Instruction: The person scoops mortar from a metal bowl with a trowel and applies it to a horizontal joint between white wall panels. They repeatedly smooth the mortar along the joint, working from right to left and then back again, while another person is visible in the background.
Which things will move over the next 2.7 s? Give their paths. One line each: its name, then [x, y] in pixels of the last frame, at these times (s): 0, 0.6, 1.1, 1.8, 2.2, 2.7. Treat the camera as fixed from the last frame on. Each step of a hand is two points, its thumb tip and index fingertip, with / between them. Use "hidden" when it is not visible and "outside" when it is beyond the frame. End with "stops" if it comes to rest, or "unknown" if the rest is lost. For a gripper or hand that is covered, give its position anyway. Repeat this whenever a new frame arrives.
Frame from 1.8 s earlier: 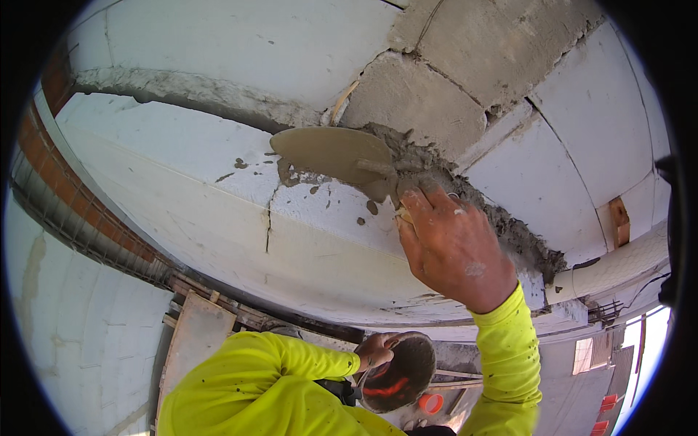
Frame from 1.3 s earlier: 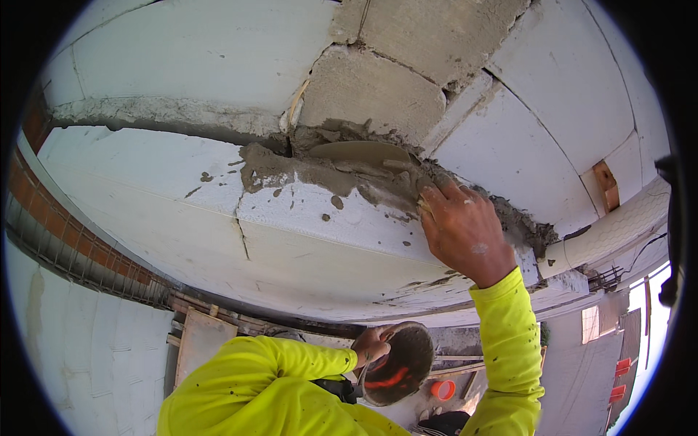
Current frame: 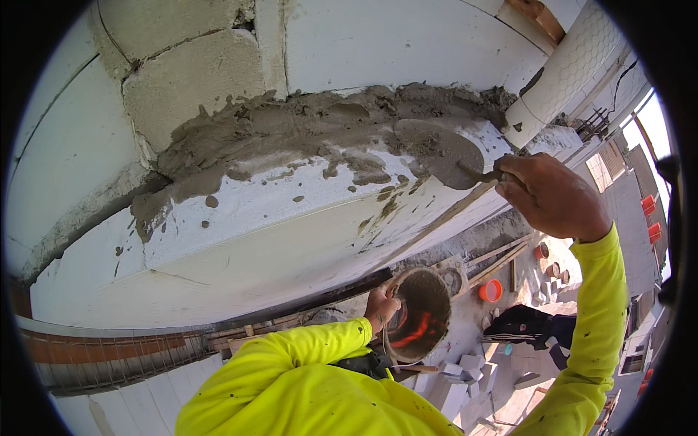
steel trowel with wooden handle: [456, 161] [159, 162] [155, 145] [444, 372] [465, 374] [506, 378]
mortar-stained orange bucket with wire handle: [417, 315] [407, 303] [406, 297] [414, 328] [458, 332] [520, 332]
left hand: [397, 302]/[399, 281] [392, 290]/[391, 268] [386, 287]/[380, 264] [409, 313]/[416, 295] [442, 311]/[444, 295] [253, 269]/[250, 224]
right hand: [508, 186]/[509, 178] [232, 168]/[230, 146] [233, 157]/[218, 139] [431, 370]/[426, 371] [448, 368]/[451, 370] [504, 358]/[500, 360]

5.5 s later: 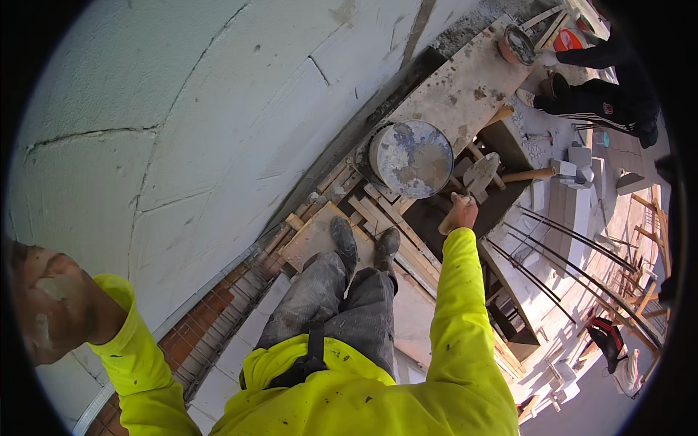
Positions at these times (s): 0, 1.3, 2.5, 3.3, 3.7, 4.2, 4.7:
steel trowel with wooden handle: [477, 181] [341, 184] [350, 79] hidden hidden hidden hidden
large white and blue paint pail: [411, 159] [319, 231] [321, 202] stops
left hand: [130, 183]/[111, 145] [304, 258]/[294, 276] unknown
right hand: [455, 191]/[459, 196] [347, 210]/[350, 202] [378, 149]/[386, 129] unknown

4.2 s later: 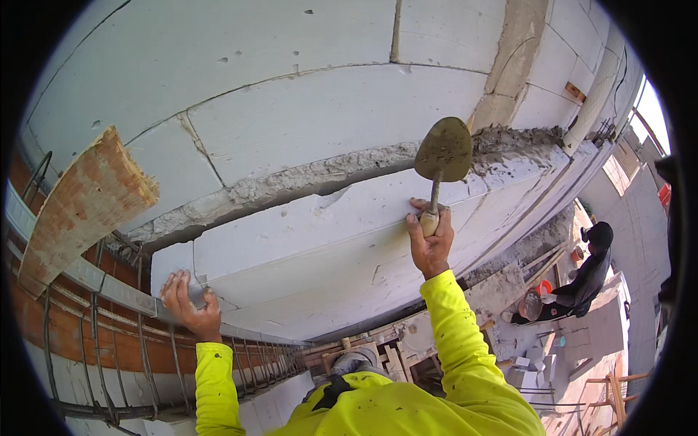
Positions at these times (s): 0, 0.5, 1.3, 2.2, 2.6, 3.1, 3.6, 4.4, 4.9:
steel trowel with wooden handle: [441, 163] [431, 166] [496, 180] [449, 398] [475, 391] [456, 369] [430, 387] [384, 385] [375, 367]
mortar-stained orange bucket with wire handle: [530, 305] [530, 305] [530, 305] [530, 305] [530, 305] [448, 339] [422, 346] [368, 351] [358, 352]
left hand: [202, 290]/[186, 274] [187, 285]/[174, 272] [189, 285]/[177, 273] [337, 336]/[348, 317] [385, 354]/[393, 342] [456, 366]/[455, 347] [439, 369]/[427, 349] [379, 371]/[368, 357] [356, 365]/[353, 367]
right hand: [410, 219]/[422, 207] [408, 229]/[422, 217] [523, 189]/[525, 189] [439, 415]/[449, 413] [460, 408]/[468, 408] [459, 381]/[463, 375] [424, 396]/[433, 386] [381, 397]/[385, 384] [373, 385]/[376, 372]

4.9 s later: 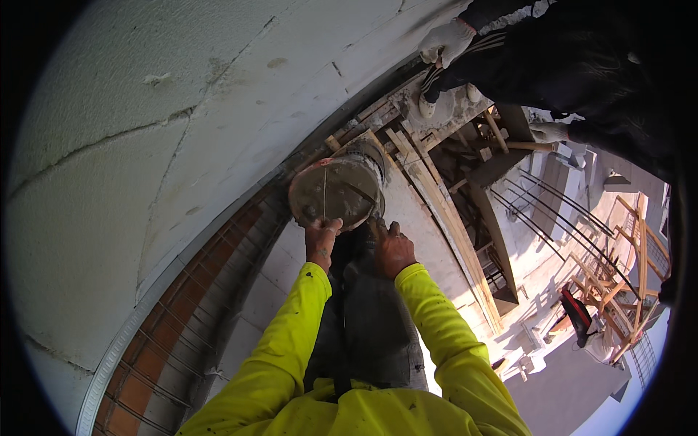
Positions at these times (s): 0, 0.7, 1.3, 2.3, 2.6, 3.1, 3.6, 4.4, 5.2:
steel trowel with wooden handle: [374, 209] [360, 197] [354, 202] [333, 187] [352, 196] [344, 197] [329, 195] [365, 198] [345, 209]
mortar-stained orange bucket with wire handle: [335, 194] [335, 169] [342, 169] [340, 169] [346, 165] [345, 171] stops
left hand: [339, 220]/[335, 226] [323, 210]/[325, 220] [324, 217]/[324, 227] [324, 222]/[324, 231] [320, 215]/[320, 226] [327, 219]/[329, 230] [321, 219]/[325, 228] [320, 218]/[322, 229] [319, 216]/[318, 225]
right hand: [378, 247]/[377, 220] [356, 231]/[358, 219] [351, 237]/[353, 218] [333, 209]/[335, 208] [350, 237]/[357, 230] [343, 231]/[344, 218] [336, 222]/[335, 212] [367, 224]/[375, 212] [354, 229]/[356, 216]

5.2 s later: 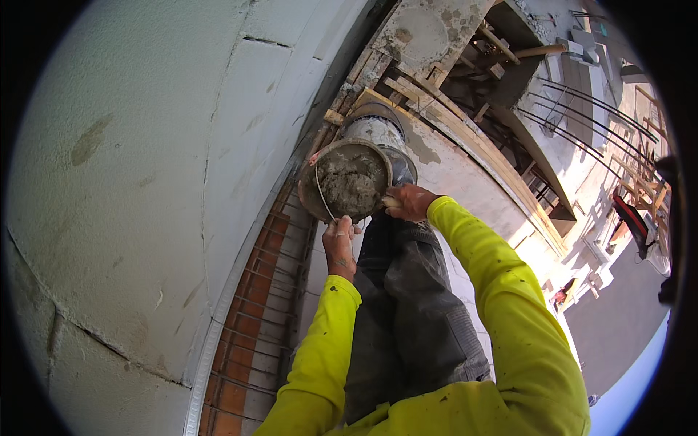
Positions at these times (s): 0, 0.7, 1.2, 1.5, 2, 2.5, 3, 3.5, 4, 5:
steel trowel with wooden handle: [373, 193] [480, 344] hidden hidden hidden hidden [184, 415] [200, 390] [190, 390] [276, 398]
mortar-stained orange bucket with wire handle: [346, 181] [323, 302] [291, 409] [275, 410] [270, 421] outside outside [284, 423] [285, 403] [280, 388]
left hand: [344, 216]/[347, 228] [322, 328]/[323, 339] [291, 409]/[296, 413] [276, 414]/[286, 413] [266, 426]/[271, 421] outside outside [306, 429]/outside [327, 407]/[305, 390] [333, 407]/[322, 393]
right hand: [391, 213]/[389, 195] [514, 392]/[519, 363] unknown

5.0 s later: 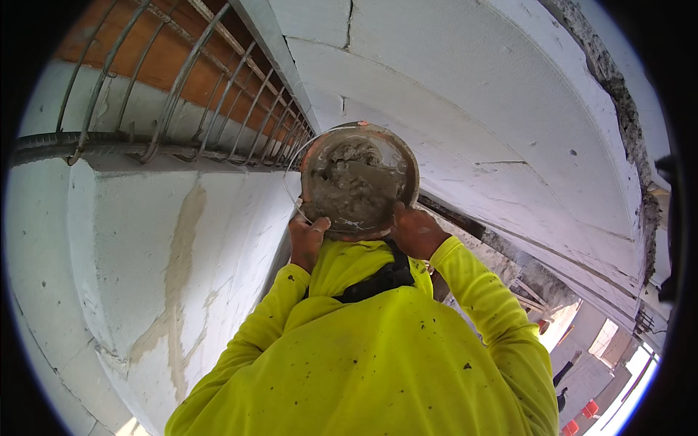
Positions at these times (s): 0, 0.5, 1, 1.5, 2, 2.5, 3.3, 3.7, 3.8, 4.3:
steel trowel with wooden handle: [376, 185] [367, 208] [405, 211] hidden outside hidden [402, 156] [377, 198] [375, 202] [407, 177]
right hand: [397, 231]/[399, 213] [368, 244]/[372, 228] [448, 262]/[440, 244] outside [536, 5]/outside outside [447, 190]/[448, 169] [377, 233]/[381, 222] [379, 241]/[381, 234] [461, 233]/[453, 223]

